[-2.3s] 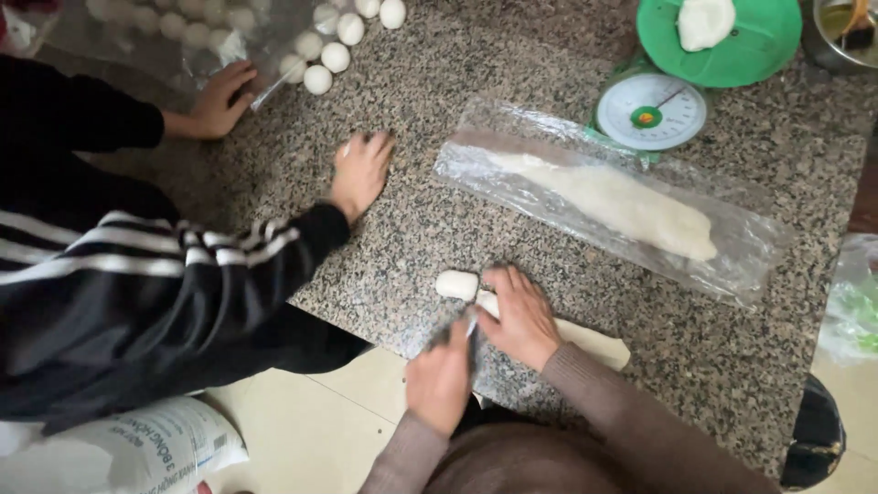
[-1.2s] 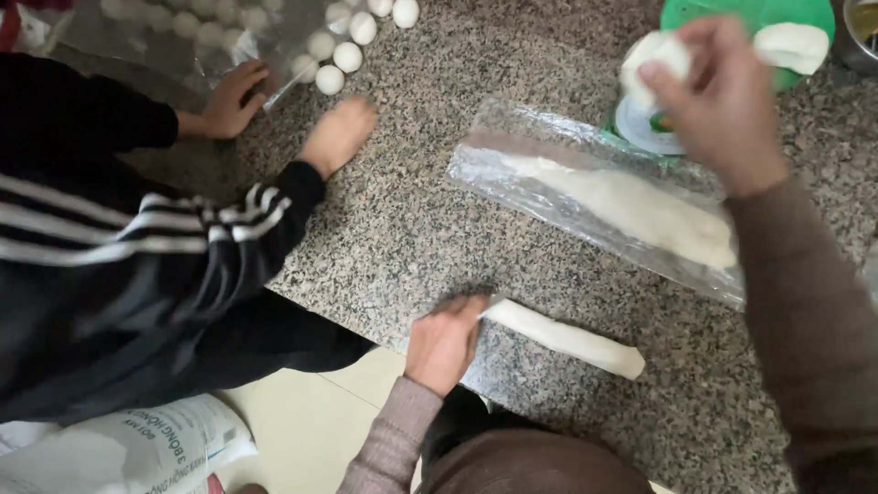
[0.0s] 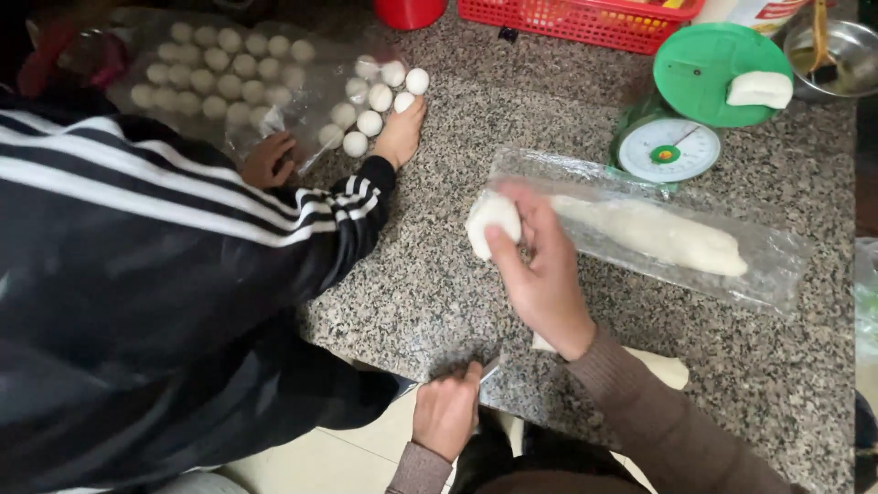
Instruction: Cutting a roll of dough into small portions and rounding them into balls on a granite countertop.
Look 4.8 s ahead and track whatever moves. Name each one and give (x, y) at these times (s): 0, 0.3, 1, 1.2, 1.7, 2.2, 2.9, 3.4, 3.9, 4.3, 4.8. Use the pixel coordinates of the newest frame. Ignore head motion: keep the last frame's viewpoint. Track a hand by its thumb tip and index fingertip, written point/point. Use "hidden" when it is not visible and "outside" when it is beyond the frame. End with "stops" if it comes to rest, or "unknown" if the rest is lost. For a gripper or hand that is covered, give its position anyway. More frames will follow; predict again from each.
gray dough scraper: (490, 369) (477, 365) (549, 338) (590, 337) (604, 320) (559, 376) (555, 359) (708, 379) (706, 378) (697, 374) (568, 415)
narrow dough roll: (620, 360) (620, 360) (620, 357) (621, 356) (652, 357) (647, 366) stops
small dough portion: (491, 224) (411, 135) stops
small dough portion: (759, 91) (759, 91) (759, 91) (759, 91) (759, 91) (759, 91) (750, 98) (753, 328) (714, 410) (714, 417) (562, 243)
small dough portion: hidden hidden hidden hidden (561, 334) (556, 338) (702, 89) stops
left hand: (462, 391)/(474, 370) (465, 390)/(463, 366) (555, 368)/(547, 337) (584, 376)/(577, 342) (604, 354)/(597, 334) (549, 415)/(547, 381) (549, 385)/(543, 356) (697, 408)/(690, 375) (719, 411)/(691, 377) (699, 394)/(671, 355) (576, 416)/(554, 391)
right hand: (487, 238)/(494, 204) (469, 258)/(499, 212) (590, 368)/(588, 344) (593, 365)/(594, 350) (595, 361)/(591, 343) (557, 350)/(549, 329) (755, 108)/(761, 82) (778, 315)/(748, 311) (731, 418)/(713, 388) (725, 426)/(716, 403) (629, 272)/(616, 226)

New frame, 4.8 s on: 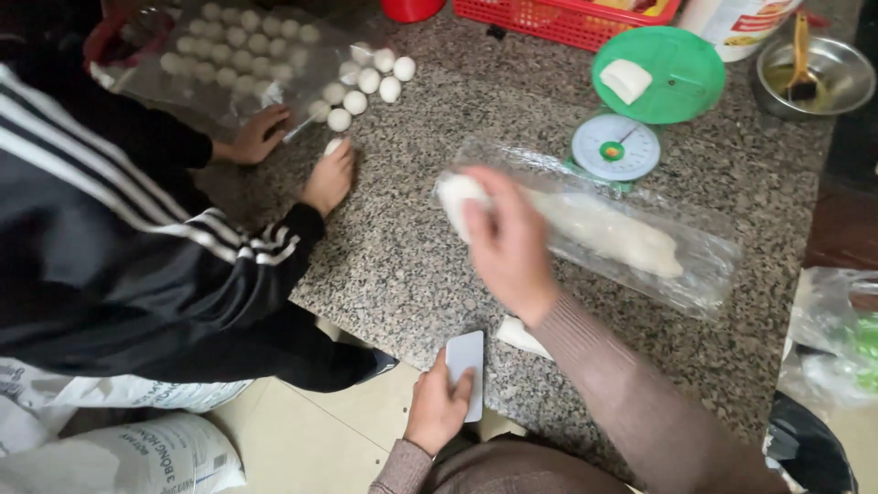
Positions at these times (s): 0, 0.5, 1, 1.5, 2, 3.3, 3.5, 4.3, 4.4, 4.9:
gray dough scraper: (466, 370) (444, 372) (454, 309) (506, 317) (515, 306) (460, 323) (528, 340) (568, 349) stops
narrow dough roll: (521, 338) (530, 338) (498, 323) (520, 332) (520, 337) stops
small dough portion: (462, 203) (363, 130) stops
small dough portion: (626, 81) (626, 81) (626, 81) (626, 81) (626, 81) (652, 130) (641, 286) (577, 385) stops
left hand: (470, 370)/(460, 350) (449, 370)/(441, 353) (462, 332)/(453, 311) (499, 352)/(500, 324) (506, 340)/(511, 314) (449, 351)/(452, 329) (511, 362)/(521, 336) (555, 381)/(556, 349) (554, 380)/(556, 347) (553, 372)/(560, 343)
right hand: (475, 214)/(474, 175) (527, 357)/(540, 328) (496, 348)/(506, 308) (511, 339)/(509, 325) (503, 340)/(503, 314) (647, 134)/(667, 96) (654, 275)/(636, 273) (577, 380)/(571, 370) (575, 382)/(569, 371) (575, 381)/(568, 364)

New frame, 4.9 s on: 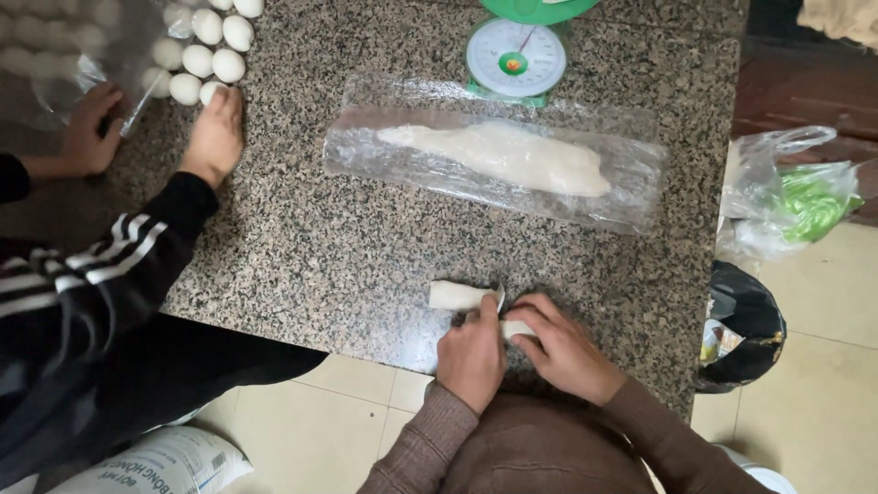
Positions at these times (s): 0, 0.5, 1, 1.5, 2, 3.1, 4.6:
gray dough scraper: (499, 301) (500, 294) (372, 344) (428, 298) (467, 297) (415, 307) (497, 276)
narrow dough roll: (461, 295) (461, 295) (461, 295) (461, 296) (484, 302) (477, 305) hidden
small dough portion: (517, 329) (523, 323) (369, 184) (282, 209) stops
small dough portion: outside outside outside outside outside outside (526, 312)
small dough portion: hidden hidden hidden hidden (441, 295) (449, 125) outside
left hand: (491, 333)/(493, 302) (498, 325)/(490, 285) (379, 352)/(356, 331) (435, 331)/(427, 304) (469, 340)/(458, 304) (408, 340)/(404, 311) (519, 307)/(487, 278)
right hand: (514, 339)/(505, 321) (513, 339)/(513, 330) (312, 220)/(305, 176) (446, 322)/(447, 279) (476, 315)/(475, 304) (434, 153)/(432, 112) (530, 326)/(506, 286)

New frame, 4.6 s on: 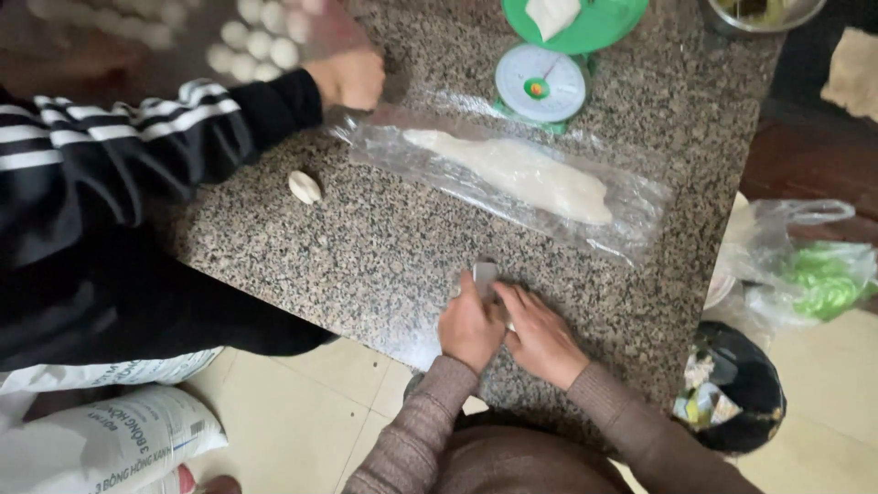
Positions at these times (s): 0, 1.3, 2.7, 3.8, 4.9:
gray dough scraper: (484, 279) (370, 280) (423, 274) hidden (375, 298)
narrow dough roll: hidden (457, 312) outside stops
small dough portion: (510, 325) (303, 254) stops
small dough portion: (553, 15) (553, 15) (588, 291) (600, 248) (336, 223)
long clear plastic wrap: (508, 176) (508, 176) (508, 176) (523, 150) (492, 162)
left hand: (499, 311)/(475, 280) (372, 277)/(368, 256) (425, 279)/(422, 258) (634, 207)/(619, 210) (372, 312)/(357, 283)
right hand: (507, 332)/(491, 290) (444, 322)/(450, 295) (606, 240)/(573, 252) (600, 245)/(615, 206) (428, 203)/(433, 151)

